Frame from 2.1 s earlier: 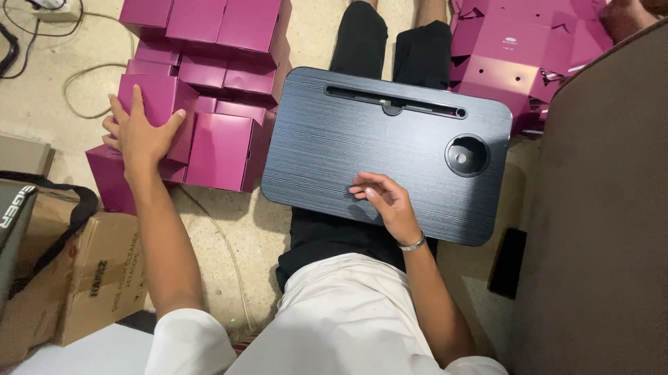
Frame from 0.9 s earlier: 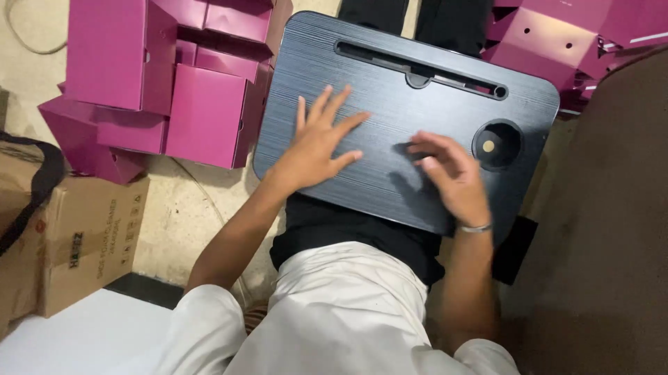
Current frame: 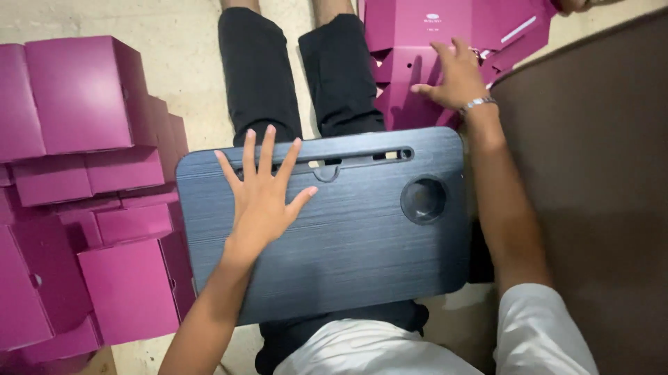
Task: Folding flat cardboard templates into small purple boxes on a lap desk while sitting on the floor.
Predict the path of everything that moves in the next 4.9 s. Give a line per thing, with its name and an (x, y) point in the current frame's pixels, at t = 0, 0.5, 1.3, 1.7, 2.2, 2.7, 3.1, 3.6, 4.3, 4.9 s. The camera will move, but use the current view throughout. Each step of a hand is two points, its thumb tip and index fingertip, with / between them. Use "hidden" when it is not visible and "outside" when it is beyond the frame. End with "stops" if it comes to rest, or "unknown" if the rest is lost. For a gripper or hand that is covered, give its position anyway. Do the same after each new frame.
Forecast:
purple folded box: (37, 281) (37, 281) (37, 281) (37, 281) (37, 281) (37, 281) (37, 281) (37, 281) outside outside
flat purple and white box template: (431, 36) (433, 31) (457, 26) (408, 111) (325, 253) (310, 292) (283, 307) (260, 312) (262, 312) (267, 305)
purple folded box: (134, 289) (134, 289) (134, 289) (134, 289) (134, 289) (134, 289) (134, 289) (119, 284) (124, 247) (124, 247)
purple folded box: (65, 342) (65, 342) (65, 342) (65, 342) (65, 342) (65, 342) (65, 342) (65, 342) (4, 355) (36, 289)
left hand: (315, 186)/(298, 139) (316, 186)/(298, 140) (310, 187)/(292, 144) (282, 232)/(274, 195) (248, 239)/(249, 228) (284, 247)/(259, 209) (272, 226)/(251, 203) (175, 233)/(146, 218) (93, 247)/(48, 227) (128, 274)/(112, 276)
right hand: (413, 91)/(433, 41) (390, 90)/(381, 48) outside unknown

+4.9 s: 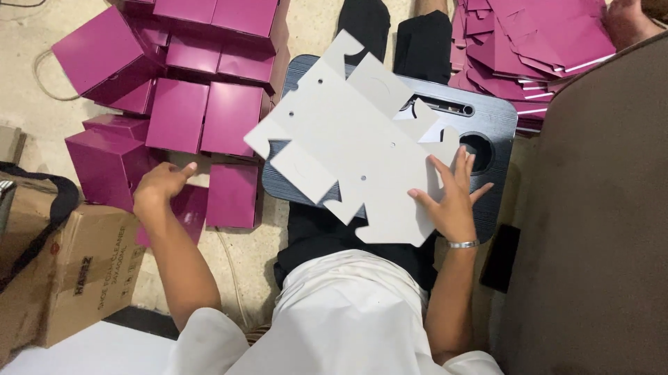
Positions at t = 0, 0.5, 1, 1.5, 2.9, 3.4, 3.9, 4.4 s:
purple folded box: (104, 56) (96, 55) (43, 103) (64, 138) stops
flat purple and white box template: (355, 146) (377, 153) (374, 148) (392, 149) (363, 143) stops
left hand: (197, 169)/(177, 173) (179, 81)/(160, 57) (108, 122)/(68, 117) (299, 142)/(293, 104) (355, 154)/(339, 115) (387, 187)/(392, 151) stops
right hand: (406, 190)/(427, 157) (442, 191)/(448, 157) (438, 186)/(447, 155) (458, 182)/(502, 171) (365, 206)/(381, 169) (401, 171)/(417, 134) (386, 202)/(396, 169) (386, 191)/(401, 162)

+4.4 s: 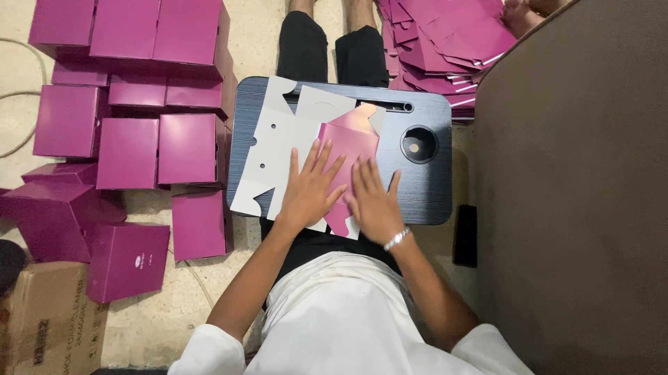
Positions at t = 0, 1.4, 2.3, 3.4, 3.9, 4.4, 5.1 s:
flat purple and white box template: (313, 158) (312, 156) (310, 165) (299, 177) stops
left hand: (347, 185)/(344, 156) (340, 176)/(343, 151) (308, 189)/(312, 159) (334, 183)/(333, 157) (323, 180)/(331, 155) stops
right hand: (345, 194)/(354, 165) (351, 175)/(362, 146) (347, 193)/(353, 160) (324, 225)/(326, 189) (322, 215)/(325, 183) (332, 184)/(336, 154) (330, 205)/(332, 173)

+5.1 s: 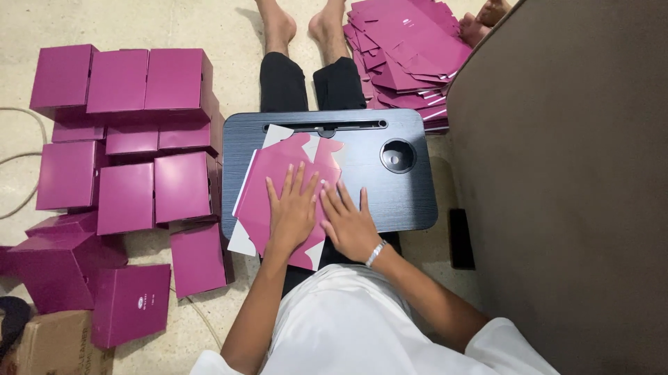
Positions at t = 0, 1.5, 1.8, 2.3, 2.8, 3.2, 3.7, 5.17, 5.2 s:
flat purple and white box template: (289, 196) (291, 199) (290, 201) (298, 182) (317, 204) (315, 200) (320, 201) (301, 221) (300, 221)
left hand: (313, 197)/(317, 175) (326, 205)/(325, 181) (330, 205)/(328, 181) (304, 212)/(304, 171) (326, 243)/(336, 210) (311, 204)/(290, 176) (296, 192)/(287, 166) (237, 236)/(256, 207) (234, 232)/(253, 203)
right hand: (323, 223)/(322, 193) (328, 220)/(327, 191) (333, 178)/(337, 152) (335, 263)/(340, 225) (345, 203)/(352, 170) (335, 210)/(354, 167) (342, 202)/(372, 156) (370, 216)/(391, 178) (372, 216)/(390, 178)

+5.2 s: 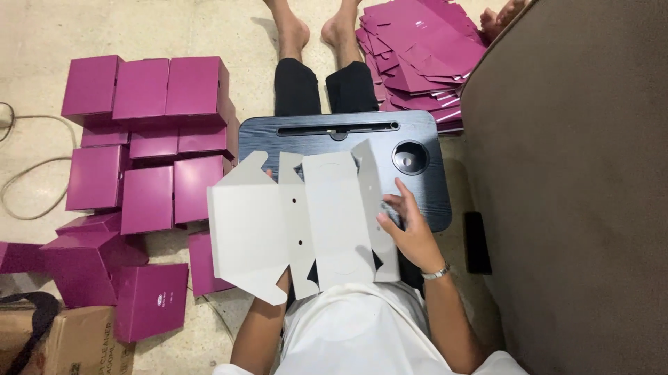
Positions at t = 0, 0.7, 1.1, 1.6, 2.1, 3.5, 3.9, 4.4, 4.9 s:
flat purple and white box template: (308, 221) (299, 200) (298, 204) (313, 182) stops
left hand: (243, 232)/(261, 203) (181, 215)/(210, 162) (363, 254)/(362, 207) (343, 222)/(344, 194) (341, 207)/(339, 184) (338, 205)/(337, 182) (339, 205)/(338, 182) (339, 206)/(337, 182) (331, 208)/(331, 181)
right hand: (378, 215)/(397, 176) (325, 221)/(337, 186) (338, 230)/(344, 193) (346, 231)/(348, 201) (362, 176)/(368, 152) (344, 201)/(346, 175) (362, 176)/(367, 151) (361, 183)/(366, 157) (349, 211)/(355, 181)

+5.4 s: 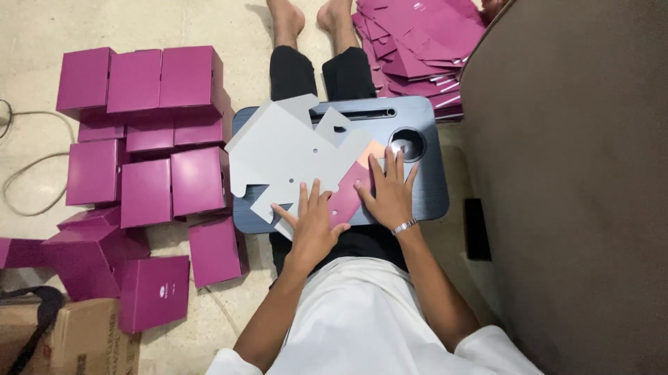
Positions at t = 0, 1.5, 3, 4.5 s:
flat purple and white box template: (303, 172) (315, 144) (299, 142) (299, 144)
left hand: (347, 226)/(330, 194) (343, 204)/(336, 169) (340, 190)/(344, 172) (339, 191)/(342, 175)
right hand: (355, 183)/(372, 156) (349, 213)/(352, 185) (365, 184)/(361, 154) (370, 175)/(357, 170)

